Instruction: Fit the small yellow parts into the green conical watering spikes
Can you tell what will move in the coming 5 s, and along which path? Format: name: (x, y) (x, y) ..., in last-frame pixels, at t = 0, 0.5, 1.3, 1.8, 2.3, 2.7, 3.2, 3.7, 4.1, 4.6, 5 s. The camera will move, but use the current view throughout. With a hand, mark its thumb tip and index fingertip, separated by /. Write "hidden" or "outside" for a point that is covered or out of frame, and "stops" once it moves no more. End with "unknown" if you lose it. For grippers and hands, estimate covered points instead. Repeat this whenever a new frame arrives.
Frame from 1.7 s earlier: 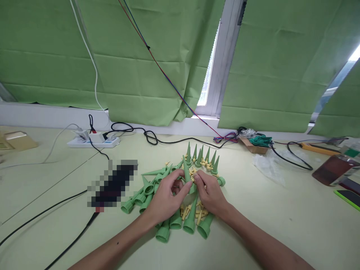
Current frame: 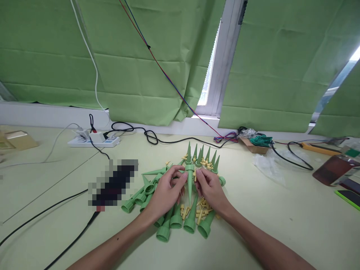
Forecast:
left hand: (188, 173)/(187, 170) (193, 181)/(188, 171) (186, 180)/(187, 173) (189, 176)/(188, 183) (190, 181)/(192, 178) (189, 180)/(190, 172) (190, 174)/(189, 174) (191, 177)/(189, 170) stops

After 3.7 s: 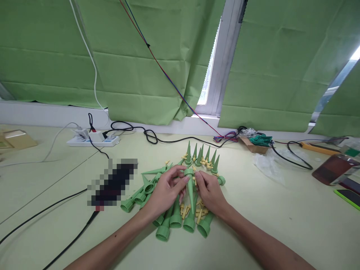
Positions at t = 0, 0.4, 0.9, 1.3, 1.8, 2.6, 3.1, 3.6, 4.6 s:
small yellow valve: (194, 175) (195, 176) (193, 178) (191, 179) stops
left hand: (190, 176)/(189, 170) (190, 178)/(190, 171) (191, 178)/(190, 170) (190, 176)/(190, 168) (191, 176)/(193, 168) (194, 180)/(194, 164) (193, 180)/(193, 165) (194, 180)/(194, 165) (194, 185)/(192, 166)

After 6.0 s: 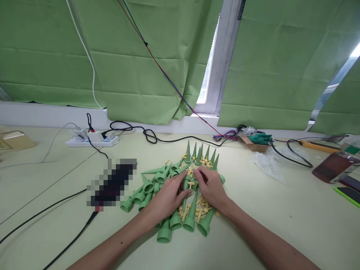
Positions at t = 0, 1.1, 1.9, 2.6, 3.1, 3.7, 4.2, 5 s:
small yellow valve: (191, 184) hidden (189, 177) (186, 178) (187, 176) (187, 175) (188, 177) hidden
left hand: (191, 189)/(191, 171) (189, 201)/(189, 210) (187, 177)/(189, 183) (189, 174)/(190, 179) (189, 174)/(188, 178) (188, 174)/(188, 183) (186, 174)/(186, 179) (187, 187)/(188, 176)
right hand: (195, 170)/(200, 181) (195, 170)/(199, 181) (193, 176)/(192, 179) (189, 181)/(187, 178) (189, 180)/(187, 177) (189, 181)/(188, 179) (190, 180)/(188, 179) (196, 172)/(193, 172)

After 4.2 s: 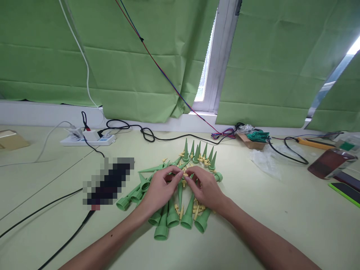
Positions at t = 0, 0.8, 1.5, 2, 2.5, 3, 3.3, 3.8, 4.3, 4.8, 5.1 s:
green conical watering spike: (181, 192) (180, 187) (180, 181) (176, 178) stops
left hand: (184, 172)/(184, 177) (184, 185)/(185, 174) (183, 180)/(183, 168) (186, 177)/(178, 166) (186, 174)/(180, 163) (187, 175)/(183, 163) stops
right hand: (188, 178)/(185, 177) (193, 170)/(190, 170) (194, 169)/(190, 170) (194, 169)/(190, 171) (193, 169)/(190, 171) (192, 171)/(189, 172) (190, 171)/(187, 171) stops

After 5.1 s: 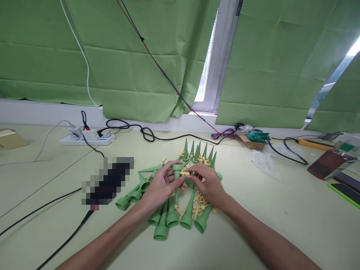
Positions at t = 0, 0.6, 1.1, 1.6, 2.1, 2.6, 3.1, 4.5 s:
right hand: (190, 174)/(186, 174) (190, 173)/(188, 175) (190, 174)/(189, 176) (190, 173)/(190, 181) (189, 175)/(187, 172) (190, 173)/(189, 179) (189, 175)/(187, 170) (190, 175)/(187, 174)

